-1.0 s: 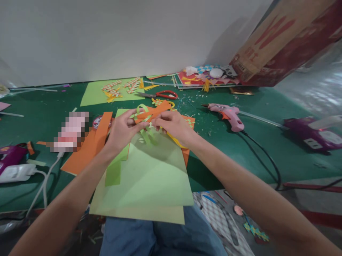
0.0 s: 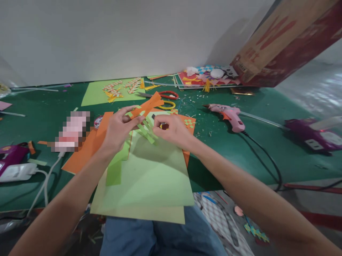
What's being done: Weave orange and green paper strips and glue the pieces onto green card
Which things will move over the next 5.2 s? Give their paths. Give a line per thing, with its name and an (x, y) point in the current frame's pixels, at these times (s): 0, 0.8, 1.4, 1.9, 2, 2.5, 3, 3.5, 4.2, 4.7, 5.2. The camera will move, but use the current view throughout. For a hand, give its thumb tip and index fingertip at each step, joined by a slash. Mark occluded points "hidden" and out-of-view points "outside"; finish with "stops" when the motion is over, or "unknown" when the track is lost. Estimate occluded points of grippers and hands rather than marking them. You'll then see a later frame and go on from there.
orange and green woven paper strips: (141, 114) (144, 117) (144, 119) (145, 120) (146, 120) (148, 118) (148, 120) (148, 114) stops
left hand: (147, 117)/(138, 107) (148, 118)/(143, 108) (148, 119)/(144, 109) (151, 121)/(147, 113) (148, 116)/(144, 112) (149, 118)/(145, 116) (149, 120)/(147, 115) (148, 117)/(142, 113) (155, 125)/(149, 117) (157, 124)/(150, 121) (156, 121)/(151, 123)
right hand: (156, 129)/(161, 132) (144, 124)/(161, 134) (146, 125)/(159, 132) (141, 129)/(160, 137) (144, 127)/(159, 136) (140, 124)/(158, 138) (145, 125)/(155, 139) (148, 112)/(160, 131) (152, 110)/(159, 124) (150, 114)/(161, 125) (150, 113)/(161, 125)

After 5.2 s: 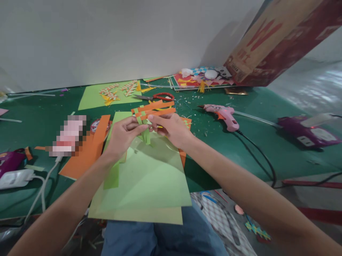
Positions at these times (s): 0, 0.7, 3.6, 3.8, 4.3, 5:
right hand: (145, 116)/(156, 128) (145, 118)/(159, 127) (146, 118)/(153, 124) (147, 118)/(152, 123) (144, 120)/(150, 125) (147, 117)/(154, 124)

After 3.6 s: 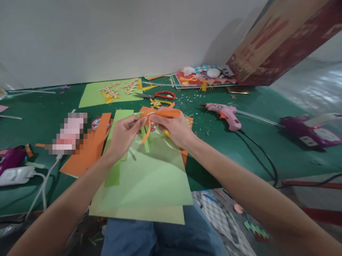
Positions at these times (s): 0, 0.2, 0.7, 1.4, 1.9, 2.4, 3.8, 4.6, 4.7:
orange and green woven paper strips: (146, 118) (146, 118) (145, 118) (145, 118) (145, 119) (146, 120) (149, 118) (139, 116) (139, 115)
left hand: (151, 118)/(145, 129) (155, 121)/(148, 127) (152, 118)/(146, 125) (154, 121)/(149, 122) (154, 123)/(145, 128) (156, 125)/(145, 131) (145, 118)/(145, 116) (139, 113)/(138, 120) (139, 114)/(138, 120)
right hand: (148, 116)/(154, 122) (149, 115)/(154, 120) (146, 118)/(151, 123) (149, 115)/(156, 122) (147, 122)/(147, 120) (148, 115)/(148, 118) (149, 115)/(155, 122) (142, 116)/(149, 124) (142, 114)/(150, 123)

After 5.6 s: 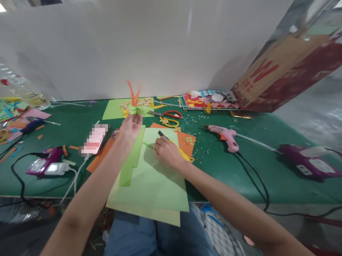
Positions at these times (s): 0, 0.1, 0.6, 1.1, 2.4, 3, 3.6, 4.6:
orange and green woven paper strips: (148, 105) (147, 102) (148, 117) (147, 132) (149, 136) (151, 135) stops
narrow green paper strip: (151, 146) (151, 146) (155, 141) (167, 135) (157, 124) (160, 129) (159, 131) (163, 131)
right hand: (155, 148)/(154, 150) (155, 148)/(155, 150) (159, 145)/(155, 146) (174, 127)/(167, 127) (162, 118)/(162, 120) (165, 125)/(164, 129) (165, 126)/(166, 128) (169, 127)/(171, 129)

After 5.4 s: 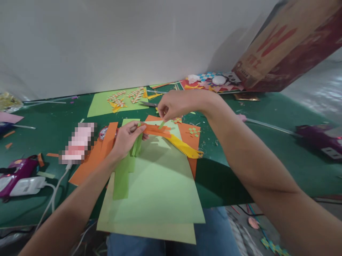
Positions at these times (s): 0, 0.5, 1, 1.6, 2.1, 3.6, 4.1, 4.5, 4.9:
narrow green paper strip: (162, 124) (162, 127) (160, 128) (157, 125) (153, 127) (151, 127) stops
left hand: (148, 125)/(146, 128) (153, 132)/(150, 129) (152, 132)/(149, 132) (153, 132)/(149, 133) stops
right hand: (168, 120)/(169, 122) (165, 123)/(168, 126) (161, 124)/(162, 126) (160, 122)/(158, 125) (157, 125)/(159, 128) (155, 123)/(156, 126) stops

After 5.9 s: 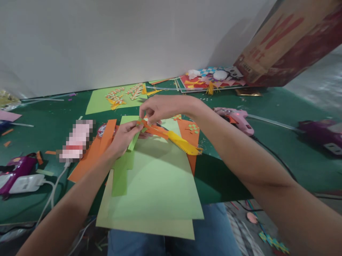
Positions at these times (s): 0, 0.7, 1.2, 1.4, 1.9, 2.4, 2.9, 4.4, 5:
orange and green woven paper strips: (143, 126) (142, 125) (142, 124) (142, 124) (141, 124) (140, 122) (139, 122) (120, 115) (121, 112)
narrow green paper strip: (144, 124) (144, 124) (141, 126) (141, 126) (142, 125) (139, 126) (140, 125) (124, 125) (124, 119)
left hand: (148, 125)/(149, 127) (146, 122)/(147, 127) (146, 122)/(146, 127) (146, 122)/(146, 127) (145, 120)/(147, 126) (143, 119)/(144, 125) (142, 119)/(142, 124) (123, 109)/(122, 114) (123, 109)/(119, 114)
right hand: (152, 123)/(143, 122) (148, 118)/(155, 119) (144, 118)/(151, 117) (145, 117)/(153, 117) (142, 114)/(148, 114) (141, 113)/(150, 115) (141, 110)/(149, 114) (126, 133)/(139, 138) (125, 118)/(133, 120)

